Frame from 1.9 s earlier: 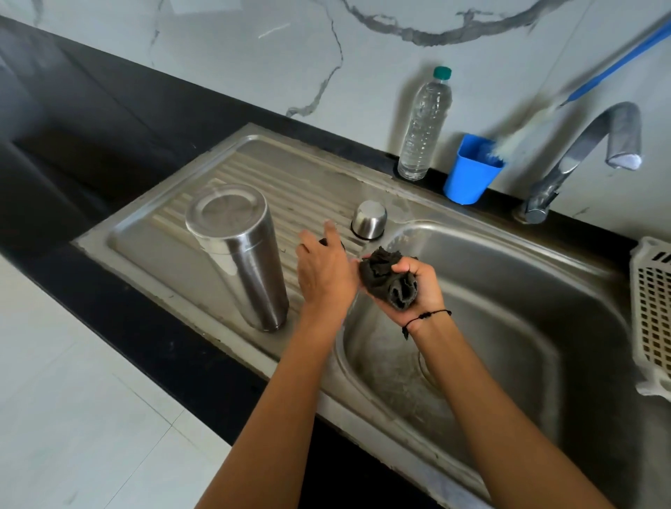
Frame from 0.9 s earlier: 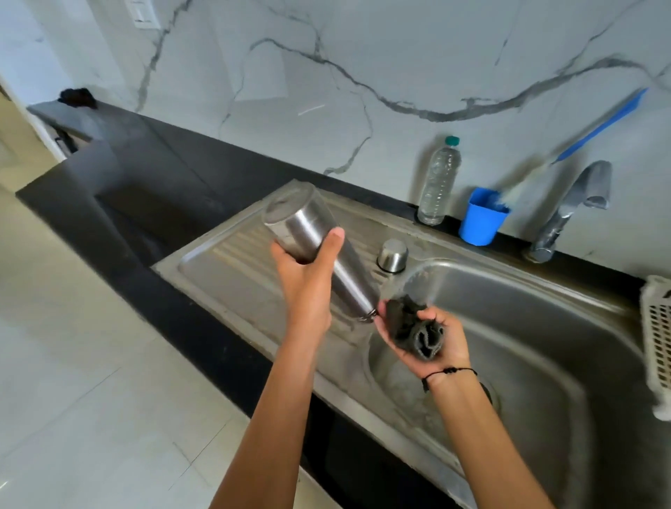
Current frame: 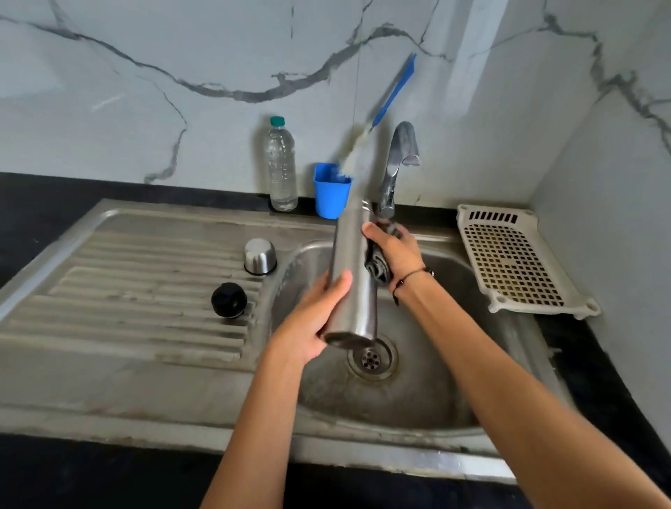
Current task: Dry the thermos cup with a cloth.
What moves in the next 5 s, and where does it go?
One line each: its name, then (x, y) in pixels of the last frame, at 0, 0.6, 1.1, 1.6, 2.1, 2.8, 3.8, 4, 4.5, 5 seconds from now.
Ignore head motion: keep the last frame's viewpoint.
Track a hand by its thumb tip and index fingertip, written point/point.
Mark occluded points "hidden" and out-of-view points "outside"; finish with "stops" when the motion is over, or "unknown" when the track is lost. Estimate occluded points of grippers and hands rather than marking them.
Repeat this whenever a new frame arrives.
stainless steel thermos: (353, 273) (347, 271) (373, 284) (363, 299) (351, 269) (333, 280) (350, 287) (344, 291) (319, 279) (358, 296)
dark grey cloth: (380, 261) (347, 285) (396, 246) (361, 247) (341, 319) (348, 271) (350, 247) (332, 239) (346, 324) (364, 257)
left hand: (351, 270)/(358, 272) (342, 275)/(365, 268) (368, 275)/(391, 286) (362, 282)/(379, 283) (330, 274)/(363, 276) (323, 266)/(352, 266) (332, 259)/(352, 264) (323, 249)/(335, 258) (306, 258)/(320, 265) (336, 242)/(358, 256)
right hand: (360, 229)/(369, 224) (329, 272)/(346, 255) (399, 204)/(383, 221) (347, 238)/(341, 236) (331, 308)/(319, 287) (336, 248)/(327, 237) (340, 200)/(338, 230) (322, 198)/(330, 221) (331, 282)/(351, 277) (351, 205)/(346, 233)

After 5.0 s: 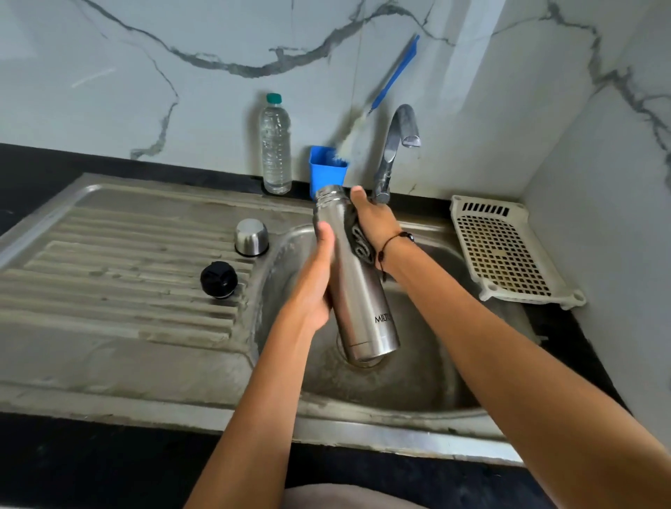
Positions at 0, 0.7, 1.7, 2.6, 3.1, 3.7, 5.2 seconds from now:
stainless steel thermos: (353, 276) (357, 292) (362, 283) (348, 296) (355, 280) (344, 279) (319, 255)
dark grey cloth: (360, 238) (362, 256) (382, 288) (360, 276) (411, 302) (417, 300) (365, 298)
left hand: (333, 220)/(354, 237) (344, 235)/(366, 254) (365, 245)/(360, 246) (351, 242)/(351, 260) (341, 234)/(345, 253) (330, 232)/(335, 253) (316, 221)/(309, 244)
right hand: (349, 184)/(343, 213) (346, 198)/(343, 230) (368, 218)/(352, 259) (340, 230)/(333, 257) (396, 265)/(367, 284) (426, 267)/(416, 290) (358, 326)/(377, 254)

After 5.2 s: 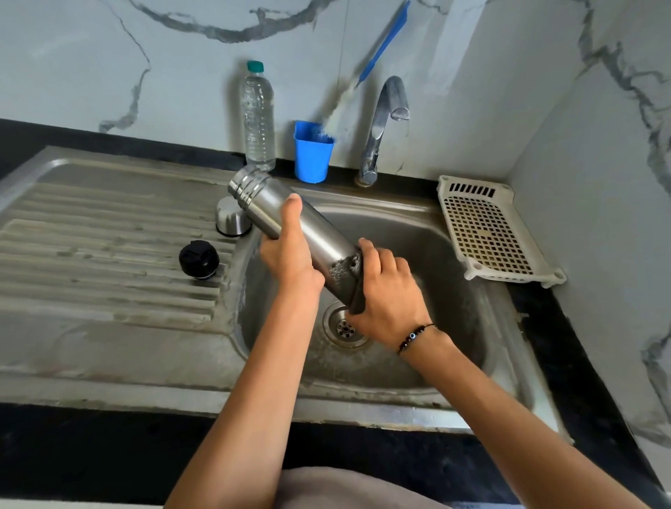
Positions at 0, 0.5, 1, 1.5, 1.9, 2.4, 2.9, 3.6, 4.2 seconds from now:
stainless steel thermos: (304, 233) (310, 238) (316, 247) (320, 247) (314, 259) (323, 267) (326, 274) (340, 285) (350, 296)
dark grey cloth: (351, 277) (378, 280) (371, 273) (350, 260) (333, 277) (345, 278) (331, 275) (366, 266) (347, 263)
left hand: (300, 197)/(293, 221) (287, 198)/(312, 204) (293, 205)/(327, 215) (322, 214)/(332, 230) (320, 213)/(309, 227) (333, 222)/(320, 236) (324, 220)/(315, 231) (317, 210)/(341, 221) (349, 224)/(325, 231)
right hand: (344, 305)/(363, 232) (348, 320)/(347, 285) (348, 312)/(327, 280) (323, 303)/(324, 270) (309, 318)/(335, 265) (329, 318)/(360, 242) (322, 312)/(349, 233) (337, 298)/(317, 282) (316, 302)/(344, 252)

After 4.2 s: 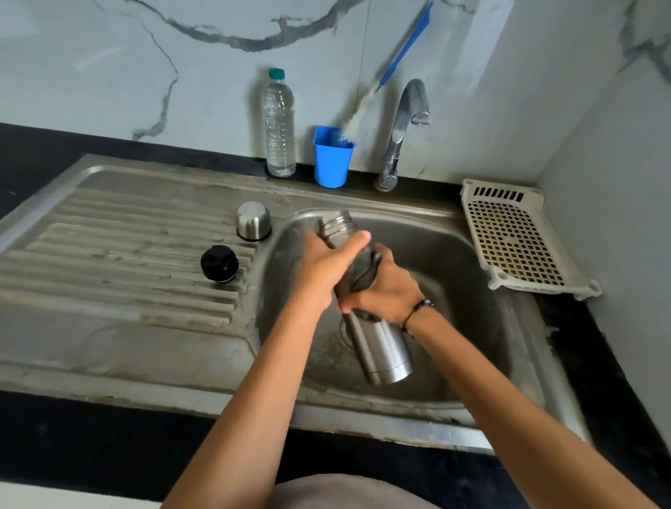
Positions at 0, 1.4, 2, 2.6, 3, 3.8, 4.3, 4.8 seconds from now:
stainless steel thermos: (366, 304) (369, 307) (374, 253) (369, 252) (368, 247) (365, 244) (360, 258) (377, 265)
dark grey cloth: (364, 271) (359, 244) (412, 199) (413, 193) (397, 188) (430, 180) (405, 182) (418, 176)
left hand: (367, 231)/(342, 238) (369, 200)/(354, 213) (410, 261)/(375, 226) (399, 264)/(372, 231) (397, 251)/(355, 217) (391, 254)/(354, 218) (391, 267)/(355, 227) (419, 253)/(382, 229)
right hand: (331, 310)/(362, 259) (334, 280)/(368, 207) (372, 207)/(376, 190) (374, 193)/(368, 189) (355, 198)/(371, 183) (473, 142)/(395, 147) (370, 181)/(382, 184) (383, 173)/(381, 174)

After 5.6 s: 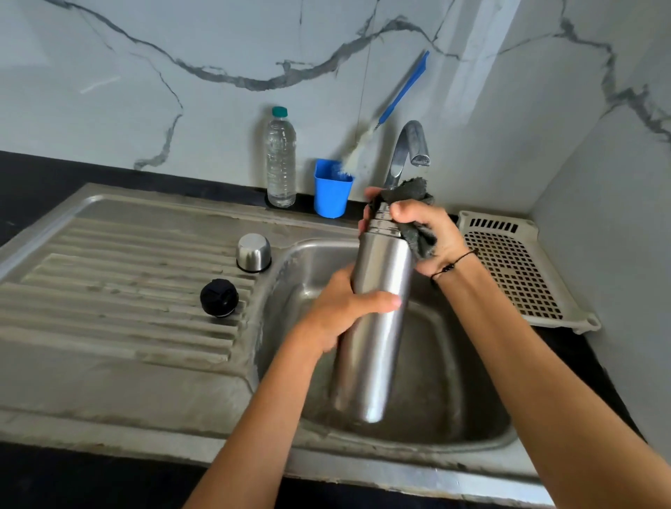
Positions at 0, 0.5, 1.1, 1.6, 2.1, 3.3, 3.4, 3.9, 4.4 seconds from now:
stainless steel thermos: (374, 315) (376, 314) (393, 327) (366, 297) (387, 327) (233, 291) (193, 290) (152, 316) (147, 324)
dark grey cloth: (410, 212) (416, 216) (429, 212) (399, 213) (418, 212) (328, 262) (304, 267) (257, 287) (248, 301)
left hand: (402, 303)/(390, 279) (412, 313)/(390, 278) (420, 314)/(411, 287) (406, 277)/(351, 254) (415, 287)/(408, 279) (255, 263)/(201, 254) (215, 271)/(150, 259) (178, 314)/(93, 292) (167, 328)/(72, 302)
right hand: (386, 217)/(362, 199) (388, 220)/(375, 202) (409, 209)/(379, 194) (368, 213)/(379, 206) (393, 210)/(358, 198) (305, 251)/(310, 253) (278, 259)/(282, 262) (217, 285)/(224, 283) (207, 306)/(214, 299)

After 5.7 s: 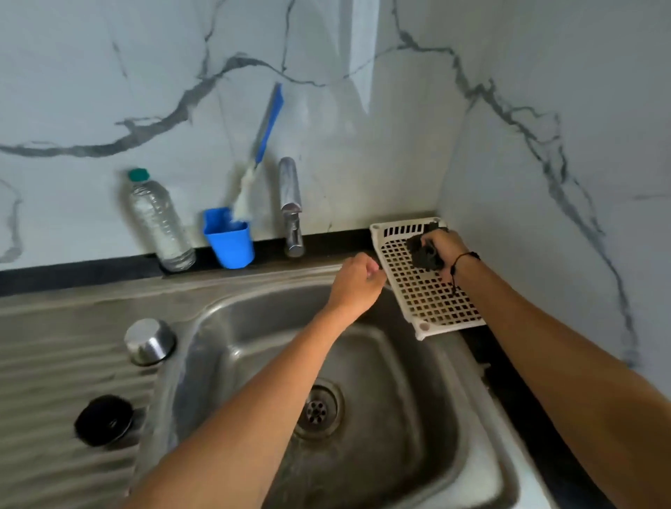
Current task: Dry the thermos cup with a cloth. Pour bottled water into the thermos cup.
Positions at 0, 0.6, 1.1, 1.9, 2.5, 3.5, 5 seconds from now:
dark grey cloth: (425, 250) (411, 271) (416, 264) (416, 264) (416, 264) (416, 264) hidden
clear plastic water bottle: (160, 222) (160, 222) (160, 222) (158, 211) (170, 231) (233, 430) (206, 451)
teal bottle cap: (138, 174) (138, 174) (138, 174) (142, 176) (149, 184) (175, 388) hidden
left hand: (380, 268)/(377, 268) (366, 276)/(366, 275) (229, 357)/(234, 350) (138, 225)/(139, 219) (102, 197)/(96, 188) (184, 379)/(194, 346) outside
right hand: (423, 247)/(421, 242) (382, 266)/(386, 237) (263, 348)/(255, 339) (154, 222)/(175, 199) (140, 253)/(165, 210) (201, 460)/(217, 379) (185, 491)/(179, 403)

